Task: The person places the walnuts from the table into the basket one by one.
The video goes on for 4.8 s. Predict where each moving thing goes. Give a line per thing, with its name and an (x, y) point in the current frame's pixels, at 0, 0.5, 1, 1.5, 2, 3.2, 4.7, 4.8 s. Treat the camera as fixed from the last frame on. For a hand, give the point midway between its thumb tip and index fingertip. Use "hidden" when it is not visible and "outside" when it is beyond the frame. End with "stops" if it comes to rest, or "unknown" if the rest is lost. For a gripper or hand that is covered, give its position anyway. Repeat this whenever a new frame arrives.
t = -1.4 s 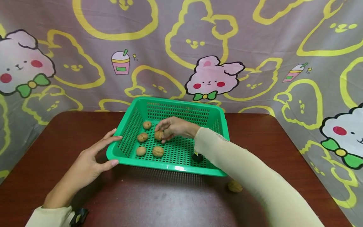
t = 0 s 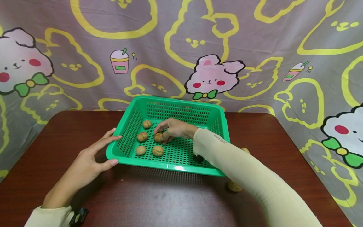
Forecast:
rough brown walnut: (262, 178) (262, 178) (262, 178) (262, 178) (262, 178) (262, 180) (237, 133) (230, 128)
right hand: (157, 136) (162, 123) (201, 121) (248, 142) (266, 168) (259, 177) (237, 129) (229, 124)

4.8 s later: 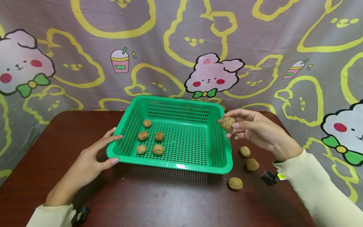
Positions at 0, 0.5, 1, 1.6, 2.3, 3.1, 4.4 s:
rough brown walnut: (228, 124) (184, 110) (167, 114) (162, 124) stops
right hand: (228, 121) (184, 107) (164, 111) (159, 121) (159, 122) (159, 122) (239, 132)

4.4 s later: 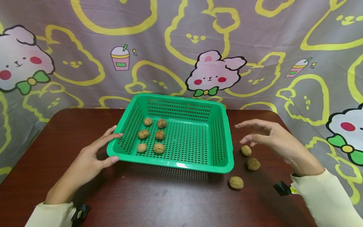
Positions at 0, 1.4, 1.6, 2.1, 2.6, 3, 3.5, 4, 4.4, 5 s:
large brown walnut: (254, 164) (253, 166) (253, 167) (254, 164) (249, 150) (231, 136) (197, 121) (171, 127) (170, 139) (176, 148)
right hand: (240, 131) (252, 166) (252, 166) (254, 162) (248, 149) (230, 135) (197, 122) (171, 126) (169, 139) (175, 148)

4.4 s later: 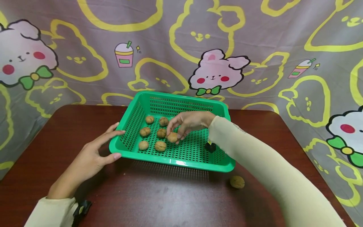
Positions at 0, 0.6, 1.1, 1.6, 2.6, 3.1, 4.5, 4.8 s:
large brown walnut: (173, 137) (178, 147) stops
right hand: (172, 137) (177, 146) (176, 144) (178, 133) (247, 138) (256, 148) (247, 150) (248, 149)

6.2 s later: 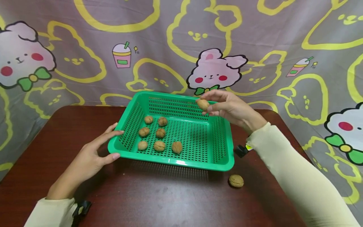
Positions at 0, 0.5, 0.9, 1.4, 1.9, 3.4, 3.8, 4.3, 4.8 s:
small tan walnut: (203, 105) (172, 106) (171, 115) (175, 130) (176, 133) stops
right hand: (204, 104) (173, 106) (171, 115) (174, 131) (177, 134) (194, 113) (230, 128) (247, 161) (244, 176)

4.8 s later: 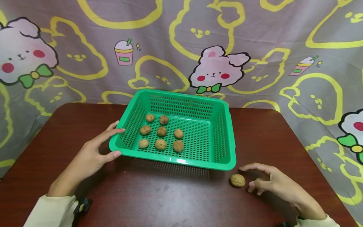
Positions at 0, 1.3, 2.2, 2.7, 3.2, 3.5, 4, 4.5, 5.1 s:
large tan walnut: (238, 180) (238, 181) (247, 126) (213, 101) (184, 105) (180, 111) (179, 121) stops
right hand: (247, 176) (235, 180) (246, 124) (212, 99) (183, 102) (179, 109) (177, 119) stops

